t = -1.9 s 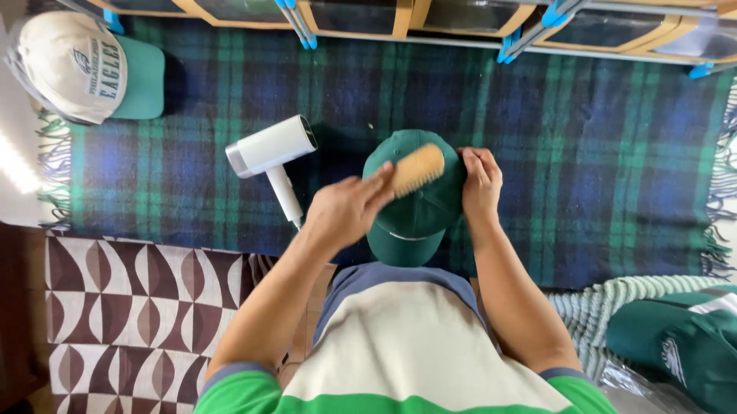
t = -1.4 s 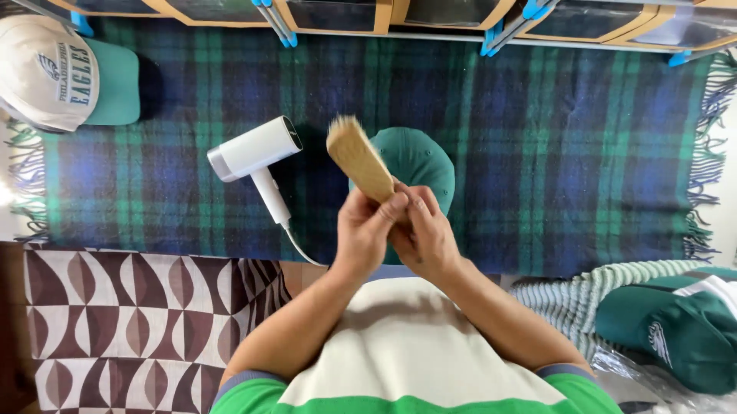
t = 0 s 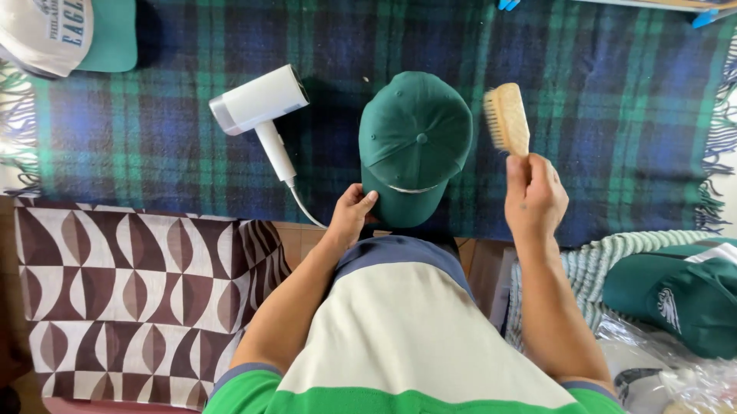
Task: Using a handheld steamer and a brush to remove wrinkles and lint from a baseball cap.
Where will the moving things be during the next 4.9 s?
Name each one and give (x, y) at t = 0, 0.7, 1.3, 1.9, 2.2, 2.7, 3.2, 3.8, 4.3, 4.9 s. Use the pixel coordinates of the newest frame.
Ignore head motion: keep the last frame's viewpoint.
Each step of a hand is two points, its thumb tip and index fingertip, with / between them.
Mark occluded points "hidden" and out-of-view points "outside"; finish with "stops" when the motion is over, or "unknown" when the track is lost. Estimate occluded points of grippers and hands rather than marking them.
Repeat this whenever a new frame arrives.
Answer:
wooden brush: (515, 136) (376, 189) (388, 195) (428, 225) (499, 197) (506, 183) (461, 181) (480, 135) (449, 162) (481, 165)
left hand: (374, 192)/(375, 190) (338, 185)/(371, 199) (325, 182)/(373, 194) (367, 191)/(372, 193) stops
right hand: (513, 159)/(522, 164) (385, 206)/(405, 212) (391, 214)/(408, 212) (440, 239)/(446, 234) (505, 216)/(512, 212) (508, 197)/(519, 184) (466, 199)/(470, 204) (485, 150)/(474, 162) (459, 183)/(467, 170) (485, 179)/(474, 189)

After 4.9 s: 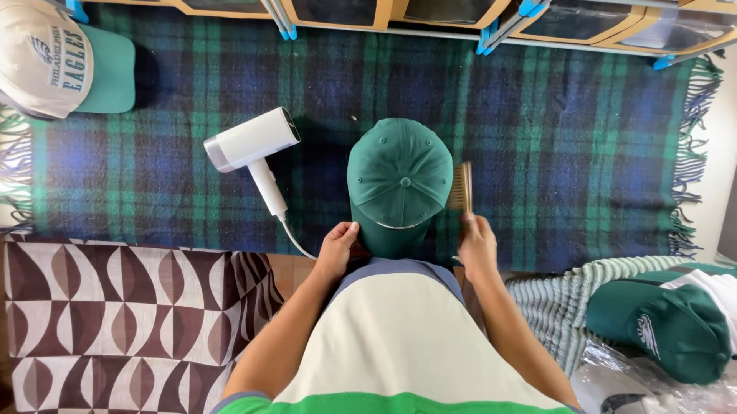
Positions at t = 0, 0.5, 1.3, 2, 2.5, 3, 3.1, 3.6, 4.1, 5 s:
wooden brush: (465, 200) (405, 149) (410, 100) (372, 110) (408, 159) (416, 123) (399, 152) (341, 145) (367, 148) (369, 160)
left hand: (356, 224)/(362, 230) (399, 177)/(396, 179) (405, 102)/(395, 102) (358, 119)/(348, 118) (392, 165)/(383, 157) (404, 129)/(376, 134) (388, 155)/(365, 160) (331, 147)/(325, 161) (350, 159)/(335, 172) (348, 176)/(341, 185)
right hand: (469, 214)/(459, 223) (396, 209)/(402, 180) (407, 212)/(405, 207) (448, 169)/(448, 168) (461, 166)/(456, 157) (460, 171)/(459, 161) (446, 168)/(443, 159) (445, 143)/(443, 129) (446, 137)/(428, 128) (442, 150)/(437, 133)

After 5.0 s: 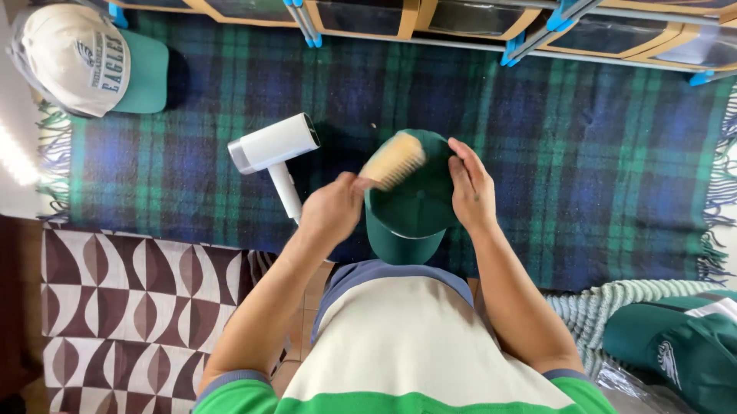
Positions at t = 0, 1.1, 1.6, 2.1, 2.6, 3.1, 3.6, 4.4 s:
wooden brush: (382, 169) (386, 173) (341, 195) (362, 197) (435, 196) (360, 271) (361, 261) (436, 256)
left hand: (361, 185)/(354, 193) (379, 174)/(368, 187) (360, 214)/(368, 222) (379, 233)/(373, 222) (379, 232)/(377, 226) (375, 228)/(373, 226) (341, 220)/(370, 233) (369, 224)/(373, 229)
right hand: (456, 160)/(451, 143) (454, 151)/(448, 137) (364, 244)/(368, 209) (392, 197)/(385, 174) (456, 193)/(462, 171) (398, 257)/(393, 232) (381, 258)/(390, 254) (452, 267)/(457, 257)

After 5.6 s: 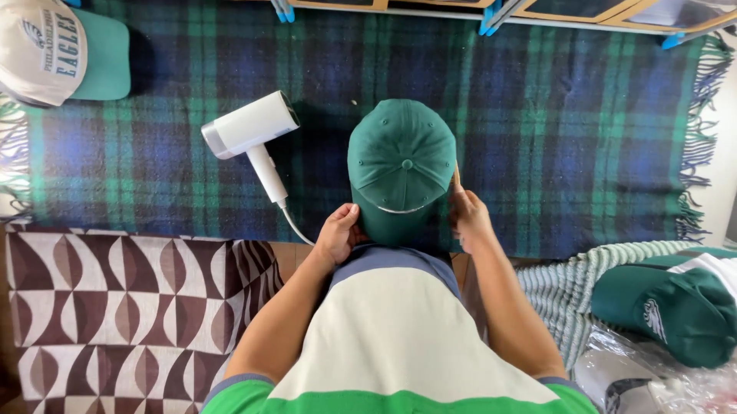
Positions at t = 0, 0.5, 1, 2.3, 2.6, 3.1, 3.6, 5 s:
wooden brush: (457, 187) (485, 159) (495, 170) stops
white handheld steamer: (251, 131) (251, 131) (251, 131) (284, 81) (415, 114) (416, 111) (456, 113) (414, 112)
left hand: (357, 207)/(363, 211) (355, 208)/(360, 213) (337, 170)/(326, 148) (289, 125)/(259, 124) (371, 142)/(366, 113) (371, 140)/(367, 110) (406, 140)/(403, 109) (368, 143)/(363, 111)
right hand: (458, 184)/(451, 202) (482, 176)/(488, 178) (470, 152)/(482, 132) (402, 174)/(441, 120) (398, 181)/(450, 130) (397, 181)/(449, 128) (397, 181)/(452, 127) (400, 179)/(457, 134)

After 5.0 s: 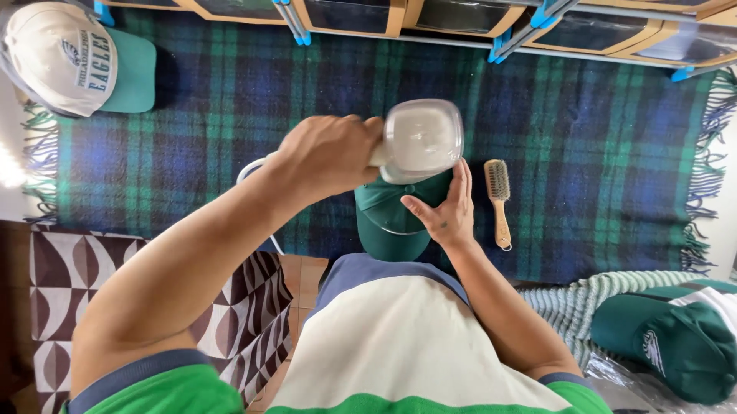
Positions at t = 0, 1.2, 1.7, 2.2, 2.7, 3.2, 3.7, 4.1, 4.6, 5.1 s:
white handheld steamer: (417, 144) (455, 158) (462, 158) (364, 89) (370, 77) (344, 152) (412, 143) (395, 101) (328, 126) (317, 121)
left hand: (372, 172)/(369, 141) (402, 168)/(398, 138) (411, 172)/(407, 146) (356, 127)/(339, 118) (356, 112)/(337, 99) (328, 188)/(304, 170) (367, 178)/(357, 150) (371, 138)/(352, 118) (317, 149)/(312, 152) (312, 145)/(300, 141)
right hand: (403, 202)/(460, 161) (403, 209)/(448, 169) (405, 209)/(457, 163) (409, 204)/(456, 155) (437, 139)/(431, 135) (406, 119)/(406, 114) (428, 146)/(419, 141) (427, 132)/(419, 135) (422, 126)/(411, 127) (422, 129)/(413, 130)

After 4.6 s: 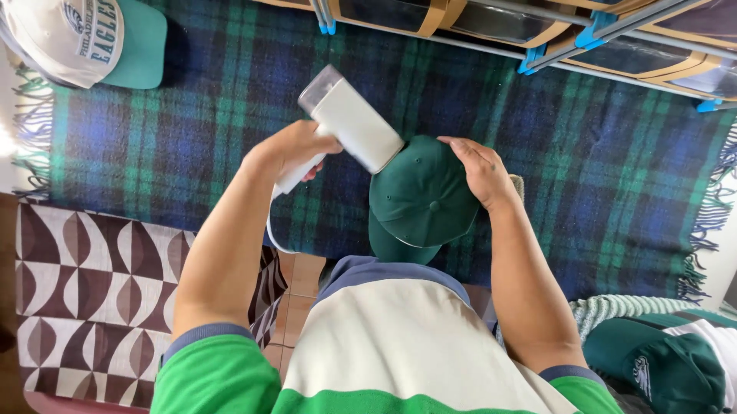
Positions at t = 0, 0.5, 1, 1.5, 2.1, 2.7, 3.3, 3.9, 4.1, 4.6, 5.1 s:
white handheld steamer: (348, 122) (336, 115) (430, 149) (453, 161) (444, 167) (390, 162) (475, 170) (457, 164) (505, 156) (332, 138) (365, 204)
left hand: (338, 150)/(330, 150) (333, 144)/(319, 137) (388, 183)/(373, 155) (401, 188)/(397, 157) (395, 191)/(385, 162) (354, 199)/(333, 170) (416, 189)/(417, 159) (405, 188)/(402, 157) (446, 179)/(442, 152) (324, 165)/(317, 165) (352, 235)/(331, 213)
right hand: (451, 137)/(438, 135) (451, 140)/(439, 139) (451, 150)/(442, 144) (446, 155)/(439, 155) (445, 144)/(442, 138) (426, 142)/(415, 138) (436, 217)/(480, 174) (429, 218)/(481, 170) (428, 221)/(479, 172) (437, 141)/(430, 136) (407, 139)/(405, 138)

